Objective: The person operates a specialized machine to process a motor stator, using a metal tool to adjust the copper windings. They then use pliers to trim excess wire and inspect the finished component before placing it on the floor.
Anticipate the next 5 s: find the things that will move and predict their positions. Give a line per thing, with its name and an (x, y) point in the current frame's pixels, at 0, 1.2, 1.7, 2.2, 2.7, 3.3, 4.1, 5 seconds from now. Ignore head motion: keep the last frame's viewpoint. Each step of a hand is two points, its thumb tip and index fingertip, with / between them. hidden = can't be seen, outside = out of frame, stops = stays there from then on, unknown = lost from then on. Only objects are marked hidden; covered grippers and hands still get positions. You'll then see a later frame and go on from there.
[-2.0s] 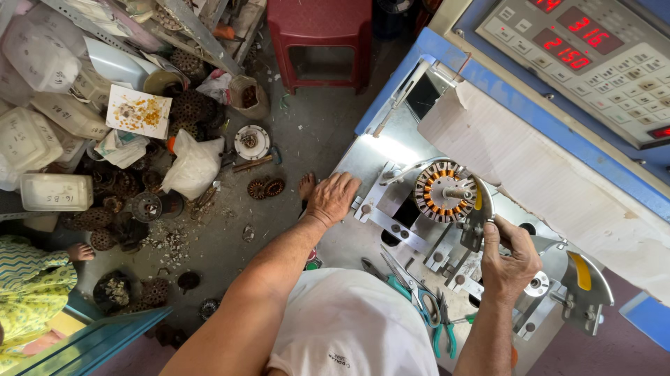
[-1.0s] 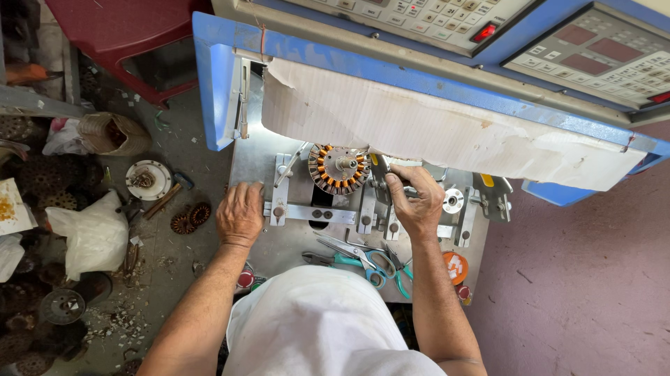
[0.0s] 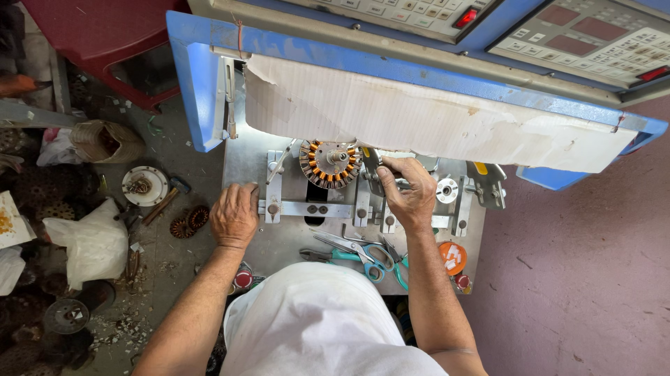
left hand: (257, 191)/(250, 186) (256, 193)/(251, 188) (253, 227)/(247, 218) (258, 237)/(252, 228) (259, 238)/(253, 230) (257, 239)/(253, 232) (258, 240)/(254, 235) (297, 184)/(294, 153)
right hand: (381, 168)/(382, 160) (383, 169)/(384, 159) (382, 170)/(384, 159) (382, 169)/(384, 159) (381, 170)/(382, 161) (379, 169)/(382, 161) (380, 169)/(383, 160) (375, 109)/(384, 101)

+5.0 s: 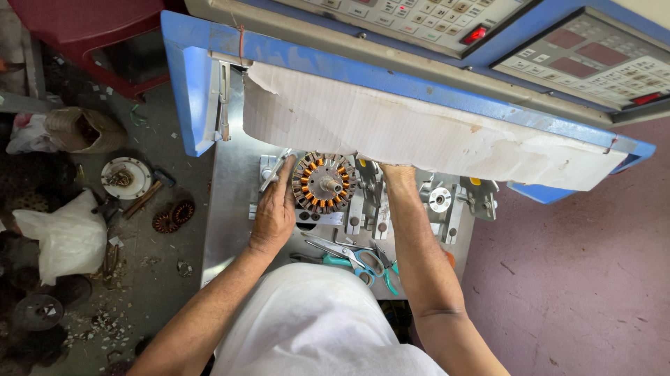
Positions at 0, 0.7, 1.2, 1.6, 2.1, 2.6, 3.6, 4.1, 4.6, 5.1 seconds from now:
left hand: (290, 189)/(288, 157) (292, 188)/(292, 157) (313, 166)/(313, 153) (301, 158)/(308, 156) (300, 157)/(311, 158) (300, 157)/(310, 160) (322, 179)/(313, 153) (321, 178)/(316, 156) (313, 182)/(308, 157) (260, 245)/(253, 232)
right hand: (371, 115)/(381, 107) (365, 131)/(378, 119) (370, 141)/(384, 125) (379, 150)/(383, 148) (353, 165)/(354, 162) (335, 175)/(329, 160) (340, 169)/(329, 153) (336, 170)/(327, 155) (346, 163)/(340, 154) (355, 148)/(361, 169)

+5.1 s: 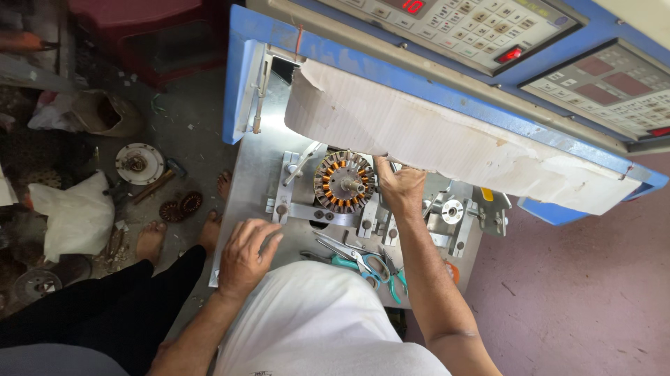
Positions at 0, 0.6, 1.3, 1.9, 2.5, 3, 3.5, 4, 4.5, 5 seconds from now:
left hand: (281, 239)/(276, 226) (263, 277)/(245, 264) (258, 262)/(232, 259) (254, 284)/(246, 262) (257, 285)/(247, 263) (254, 283)/(249, 265) (255, 280)/(246, 264) (255, 284)/(249, 264) stops
right hand: (379, 158)/(381, 178) (361, 148)/(369, 152) (394, 181)/(399, 169) (392, 186)/(396, 171) (394, 188)/(403, 173) (400, 190)/(413, 178) (403, 193)/(416, 180) (402, 195)/(414, 182) (402, 198)/(414, 182) (400, 202)/(411, 185)

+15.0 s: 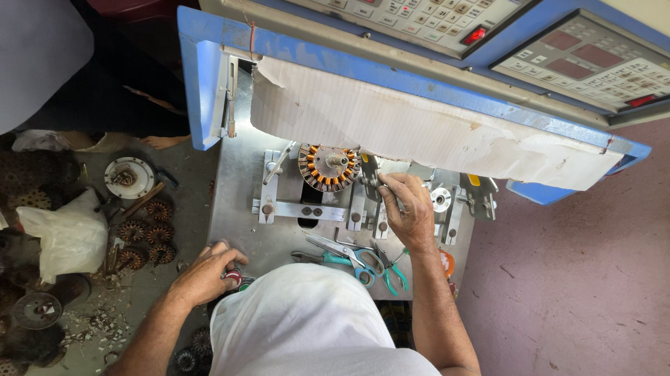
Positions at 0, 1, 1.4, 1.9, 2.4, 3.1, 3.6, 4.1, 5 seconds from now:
right hand: (380, 189)/(380, 178) (380, 189)/(380, 179) (383, 192)/(383, 181) (394, 209)/(395, 198) (385, 206)/(386, 197) (379, 191)/(379, 181) (379, 193)/(381, 180) (378, 194)/(379, 181) (374, 191)/(376, 178)

